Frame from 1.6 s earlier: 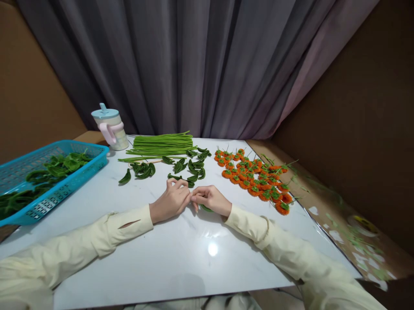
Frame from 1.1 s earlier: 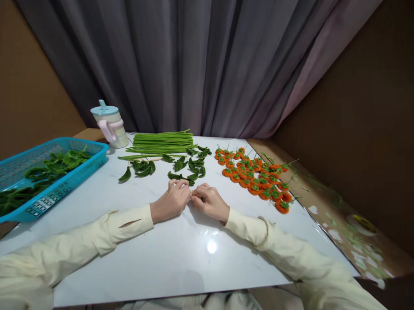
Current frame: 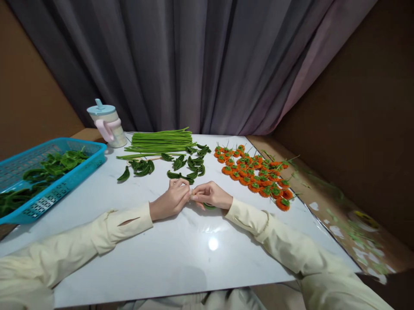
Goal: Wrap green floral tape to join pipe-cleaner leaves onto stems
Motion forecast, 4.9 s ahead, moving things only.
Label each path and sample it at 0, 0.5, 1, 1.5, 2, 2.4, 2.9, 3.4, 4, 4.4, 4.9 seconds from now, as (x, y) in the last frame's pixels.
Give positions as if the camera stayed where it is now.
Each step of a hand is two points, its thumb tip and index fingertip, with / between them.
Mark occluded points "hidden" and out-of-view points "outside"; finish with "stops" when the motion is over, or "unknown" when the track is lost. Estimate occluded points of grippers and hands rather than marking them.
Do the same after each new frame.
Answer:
green pipe-cleaner leaf: hidden hidden hidden hidden hidden hidden (180, 180) (181, 188) (183, 193) stops
left hand: (190, 192)/(187, 200) (189, 193)/(187, 199) (189, 191)/(188, 200) (190, 195)/(187, 201) (189, 194)/(185, 199) (190, 194)/(185, 197) (182, 175)/(180, 185) (184, 179)/(181, 192) (188, 194)/(189, 192) (181, 192)/(189, 192) (183, 193)/(190, 191)
right hand: (191, 197)/(191, 201) (192, 198)/(191, 202) (192, 195)/(191, 202) (193, 198)/(197, 206) (193, 197)/(192, 203) (192, 195)/(192, 201) (190, 193)/(181, 192) (194, 180)/(188, 194) (190, 187)/(191, 198) (191, 187)/(190, 200) (193, 191)/(193, 202)

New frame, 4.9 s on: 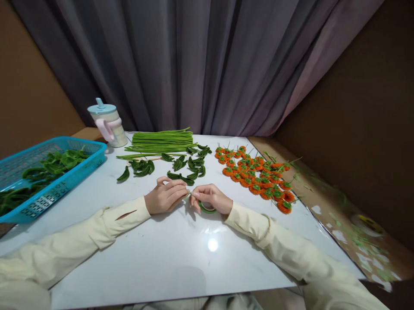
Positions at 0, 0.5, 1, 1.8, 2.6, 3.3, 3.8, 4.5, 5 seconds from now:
green floral tape roll: (208, 205) (208, 205) (211, 200) (214, 194) (211, 197) stops
green pipe-cleaner leaf: (184, 195) (183, 193) (182, 194) (183, 196) (189, 195) (189, 196) (188, 198) (218, 164) (209, 167)
left hand: (183, 194)/(190, 193) (185, 191)/(188, 191) (187, 189)/(187, 192) (187, 194)/(190, 192) (193, 190)/(187, 193) (191, 191)/(184, 193) (190, 193)/(179, 197) (189, 184)/(184, 195) (185, 178)/(180, 188)
right hand: (193, 193)/(193, 203) (191, 192)/(190, 202) (192, 193)/(193, 200) (192, 199)/(191, 199) (185, 204)/(193, 212) (187, 203)/(194, 215) (187, 203)/(189, 206) (215, 175)/(213, 177) (216, 172)/(218, 174)

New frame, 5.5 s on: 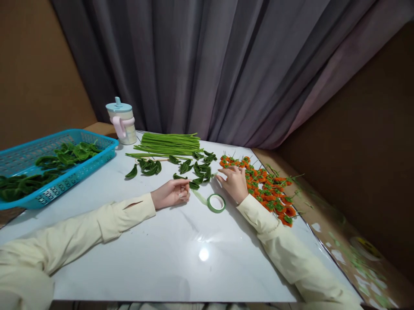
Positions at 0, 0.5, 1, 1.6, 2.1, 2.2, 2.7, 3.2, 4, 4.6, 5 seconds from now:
green pipe-cleaner leaf: (193, 185) (195, 188) (200, 191) (205, 195) stops
left hand: (190, 180)/(188, 189) (190, 181)/(188, 188) (189, 182)/(188, 187) (189, 182)/(187, 187) (189, 182)/(187, 187) (188, 180)/(186, 185) (189, 176)/(187, 172) (184, 174)/(185, 168) (198, 172)/(201, 174) (204, 159)/(203, 162) (202, 158)/(200, 161)
right hand: (218, 174)/(217, 171) (198, 200)/(200, 195) (203, 197)/(208, 197) (211, 205)/(211, 190) (212, 206)/(209, 190) (212, 207)/(208, 193) (213, 204)/(211, 206) (213, 201)/(206, 199) (212, 189)/(208, 192) (214, 185)/(210, 187) (215, 181)/(213, 184)

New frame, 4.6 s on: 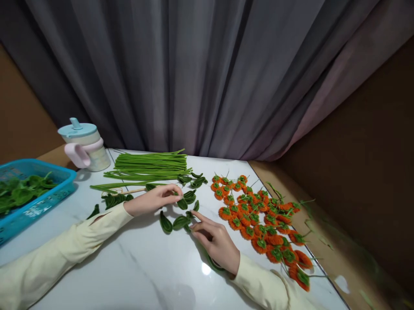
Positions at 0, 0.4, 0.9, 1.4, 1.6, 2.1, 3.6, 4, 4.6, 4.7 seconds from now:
green pipe-cleaner leaf: (175, 195) (168, 204) (179, 212) (187, 217) (192, 223) (193, 226) hidden hidden (194, 226) (195, 226)
left hand: (182, 198)/(182, 200) (179, 195)/(177, 200) (186, 215)/(186, 217) (185, 221)/(181, 226) (186, 225)/(189, 225) (187, 233)/(193, 229) unknown
right hand: (196, 233)/(190, 236) (196, 228)/(194, 232) (195, 226)/(195, 230) (195, 229)/(194, 233) (194, 229)/(195, 233) (195, 228)/(196, 229) unknown

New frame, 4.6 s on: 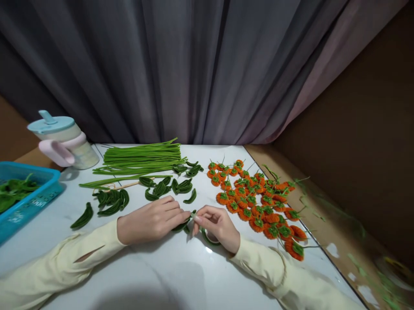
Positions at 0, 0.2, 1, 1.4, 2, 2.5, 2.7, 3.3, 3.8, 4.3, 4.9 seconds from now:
left hand: (182, 220)/(190, 217) (184, 221)/(189, 217) (182, 218)/(191, 215) (182, 219)/(192, 216) (179, 213)/(192, 216) (183, 218)/(193, 216) (183, 218)/(192, 216) (180, 218)/(194, 219) (187, 211)/(190, 216) (191, 211)/(190, 216) (188, 210)/(189, 214)

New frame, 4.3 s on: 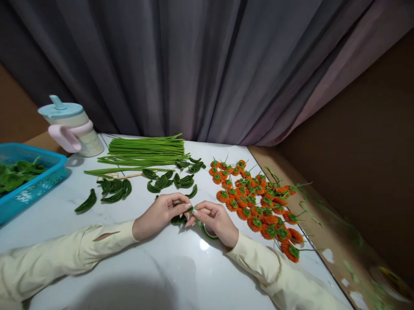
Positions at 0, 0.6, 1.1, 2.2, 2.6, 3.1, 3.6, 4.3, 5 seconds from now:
green pipe-cleaner leaf: (190, 208) (189, 210) (189, 216) (186, 218) (189, 219) (187, 219) (183, 226) (176, 236) (190, 218)
left hand: (193, 205)/(191, 209) (189, 203)/(190, 208) (195, 212)/(191, 217) (193, 211)/(192, 213) (189, 218)/(190, 219) (190, 215)/(190, 220) (190, 225)/(189, 227) (183, 241)/(185, 239) (186, 218)/(186, 227)
right hand: (194, 212)/(193, 215) (195, 212)/(193, 213) (191, 220)/(191, 219) (198, 219)/(195, 224) (195, 219)/(194, 224) (191, 217)/(194, 220) (192, 225)/(193, 224) (195, 240)/(187, 245) (189, 226)/(192, 232)

